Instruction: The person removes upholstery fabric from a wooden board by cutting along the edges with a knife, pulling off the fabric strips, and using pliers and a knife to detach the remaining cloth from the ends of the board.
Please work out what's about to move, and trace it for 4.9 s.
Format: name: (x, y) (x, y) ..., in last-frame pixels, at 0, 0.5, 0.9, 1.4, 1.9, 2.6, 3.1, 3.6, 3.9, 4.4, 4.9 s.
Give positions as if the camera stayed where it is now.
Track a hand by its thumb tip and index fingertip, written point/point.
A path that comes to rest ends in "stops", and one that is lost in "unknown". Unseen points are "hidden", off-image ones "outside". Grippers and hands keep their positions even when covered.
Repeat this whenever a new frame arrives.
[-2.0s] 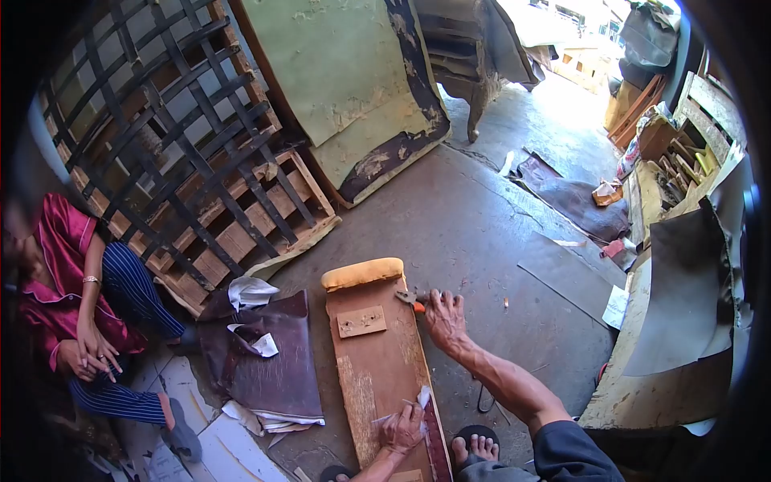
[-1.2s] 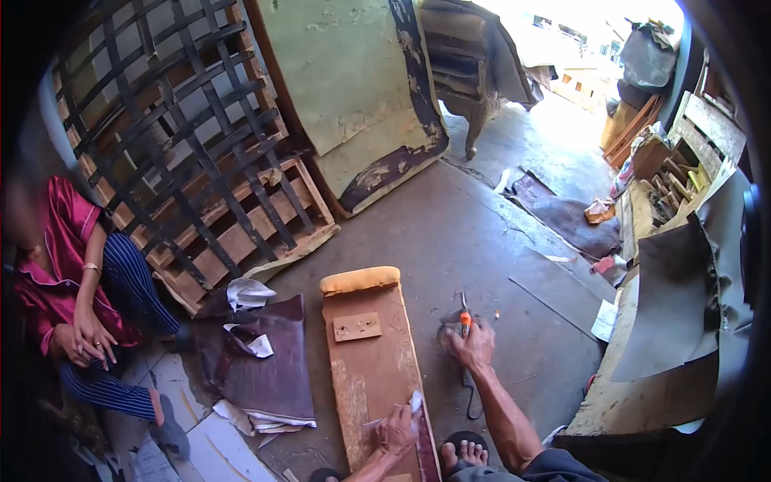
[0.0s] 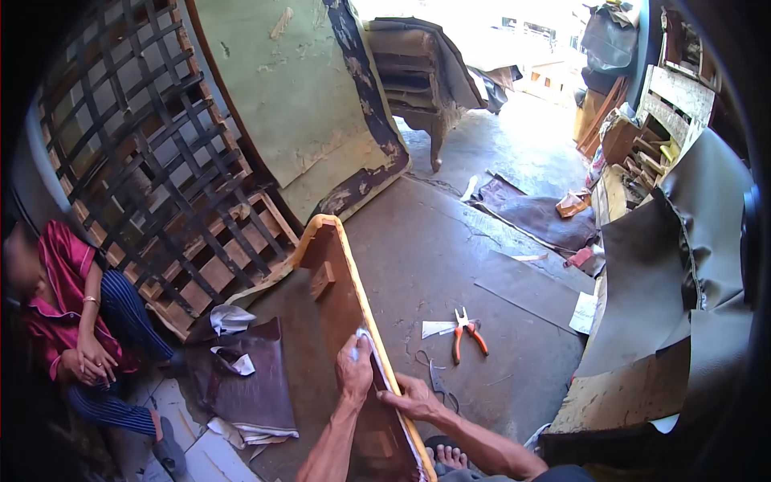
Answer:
padded wooden board with maroon fabric trim: (355, 343) (346, 369) (346, 366) (346, 373) (325, 387) stops
dark-bladed knife: (436, 378) (436, 378) (434, 387) (439, 403) (381, 474) (365, 469) (373, 471) (370, 474) (358, 479) (376, 472) (367, 469)
left hand: (362, 328)/(365, 341) (360, 345)/(358, 348) (405, 450)/(395, 425) outside/(394, 470) (299, 470)/(293, 460) (291, 472)/(288, 467) stops
right hand: (379, 388)/(388, 380) (436, 399)/(443, 384) (453, 398)/(452, 387) (455, 412)/(455, 410) (396, 471)/(394, 473) (376, 462)/(383, 465) (390, 471)/(384, 468) (394, 474)/(377, 466) (368, 469)/(369, 473) (401, 467)/(384, 463) (379, 465)/(379, 463)

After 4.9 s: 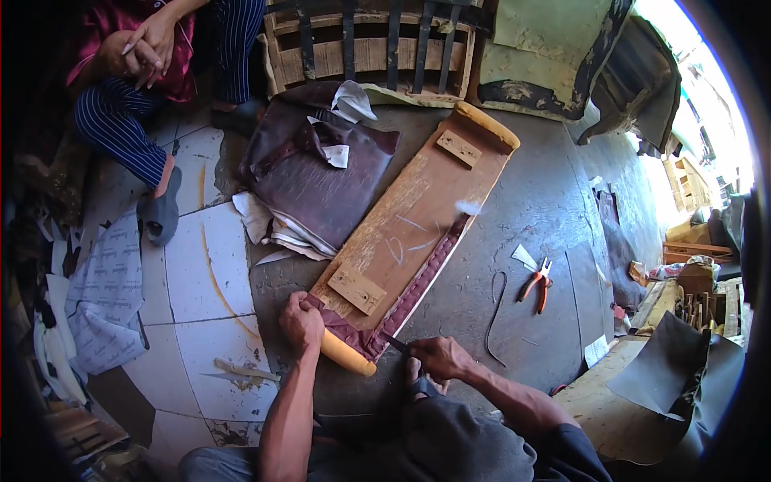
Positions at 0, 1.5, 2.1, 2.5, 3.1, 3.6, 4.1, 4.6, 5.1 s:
dark-bladed knife: (399, 345) (398, 340) (397, 342) (407, 331) (402, 326) (402, 335) (413, 328) (412, 325) (418, 322)
right hand: (415, 348)/(410, 344) (414, 343)/(411, 342) (408, 360)/(412, 340) (421, 334)/(416, 333) (422, 331)/(413, 335) (413, 363)/(414, 336) (427, 335)/(422, 331) (425, 338)/(423, 328) (431, 329)/(427, 326)

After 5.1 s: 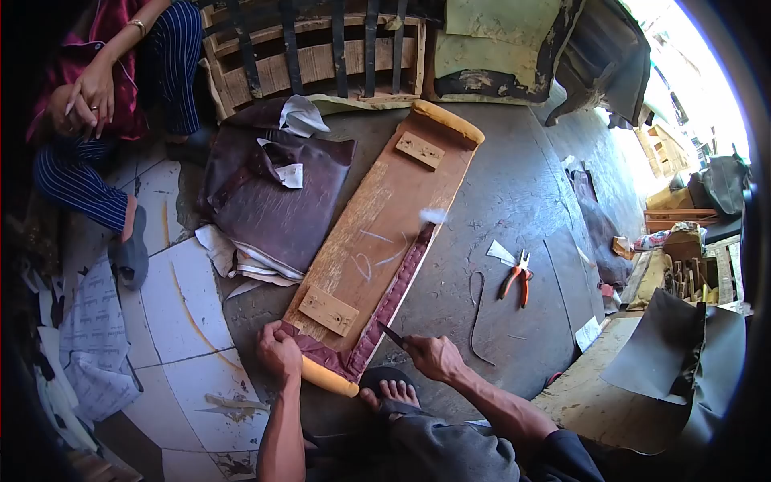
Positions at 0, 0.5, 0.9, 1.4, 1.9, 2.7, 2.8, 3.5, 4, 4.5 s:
dark-bladed knife: (395, 337) (390, 331) (392, 334) (400, 322) (395, 325) (399, 315) (400, 317) (399, 319) (409, 304) (404, 304)
right hand: (409, 344)/(406, 339) (406, 335)/(402, 334) (407, 350)/(404, 334) (411, 322)/(408, 317) (411, 343)/(409, 330) (411, 321)/(408, 319) (412, 323)/(408, 322) (412, 337)/(410, 324) (423, 307)/(420, 309) (421, 319)/(417, 306)

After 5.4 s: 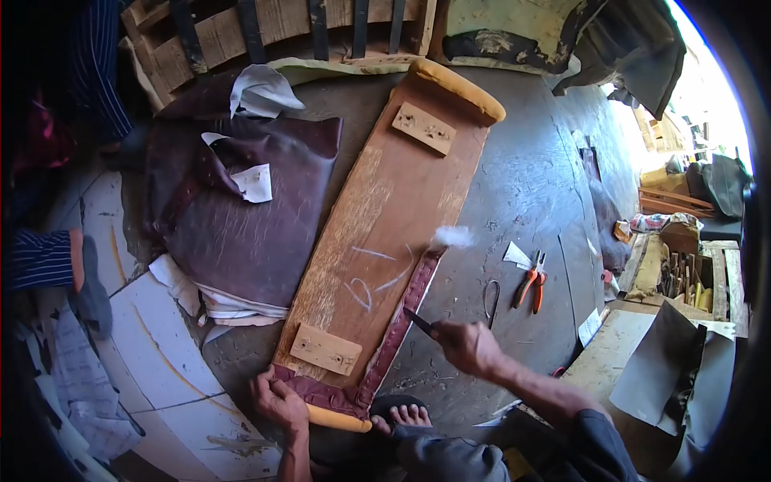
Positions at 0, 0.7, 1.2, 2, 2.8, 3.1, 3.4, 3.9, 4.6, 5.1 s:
dark-bladed knife: (422, 323) (434, 319) (422, 310) (441, 296) (436, 296) (448, 289) (436, 278) (454, 280) (450, 285) (441, 285)
right hand: (436, 333)/(433, 327) (449, 324)/(443, 322) (432, 336)/(432, 330) (457, 300)/(451, 300) (452, 310)/(449, 296) (463, 294)/(457, 293) (455, 296)/(450, 286) (469, 285)/(459, 282) (464, 294)/(456, 287) (459, 298)/(454, 285)

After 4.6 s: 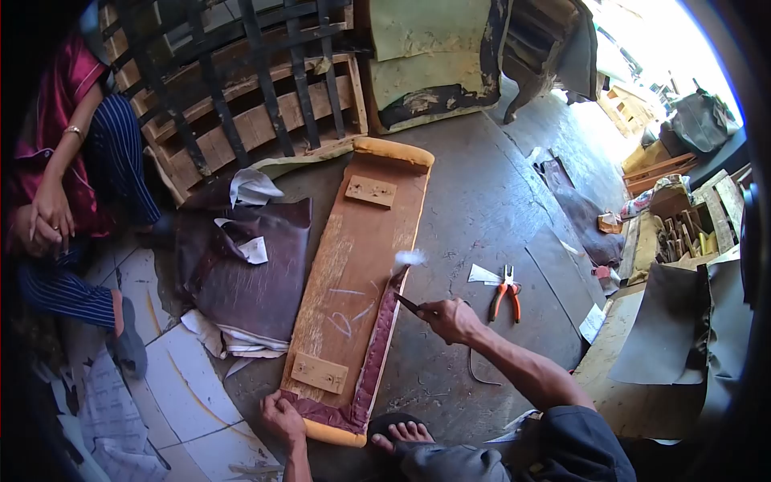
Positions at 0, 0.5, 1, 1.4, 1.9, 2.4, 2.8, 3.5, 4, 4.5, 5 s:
dark-bladed knife: (411, 306) (408, 310) (412, 322) (406, 323) (405, 323) (402, 330) (403, 337) (397, 332) (405, 338) stops
right hand: (422, 310)/(419, 308) (424, 317)/(421, 308) (424, 325)/(421, 322) (421, 325)/(418, 325) (420, 341)/(418, 331) (418, 334)/(415, 338) (417, 346)/(417, 337) stops

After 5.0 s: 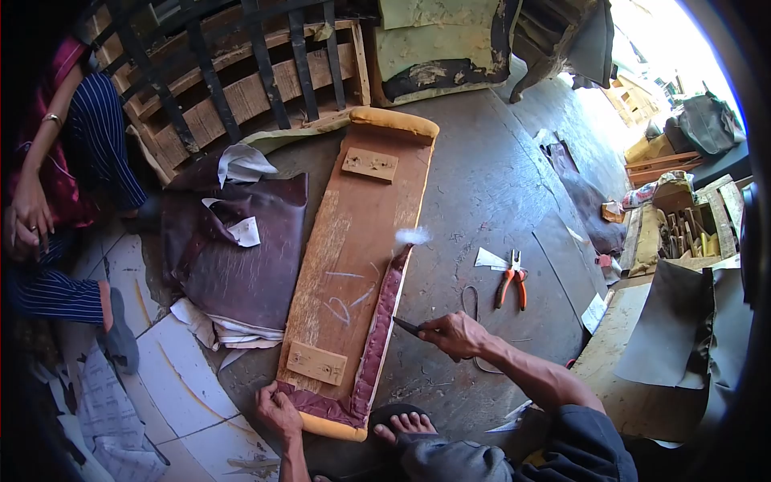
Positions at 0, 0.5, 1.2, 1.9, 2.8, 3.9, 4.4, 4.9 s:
dark-bladed knife: (407, 327) (407, 322) (405, 342) (404, 340) (398, 350) (398, 375) (391, 374) (391, 391)
right hand: (422, 332)/(421, 330) (428, 331)/(418, 318) (420, 351)/(418, 345) (421, 349)/(415, 334) (414, 364)/(410, 349) (416, 382)/(413, 371) (411, 386)/(400, 369) (403, 395)/(402, 387)

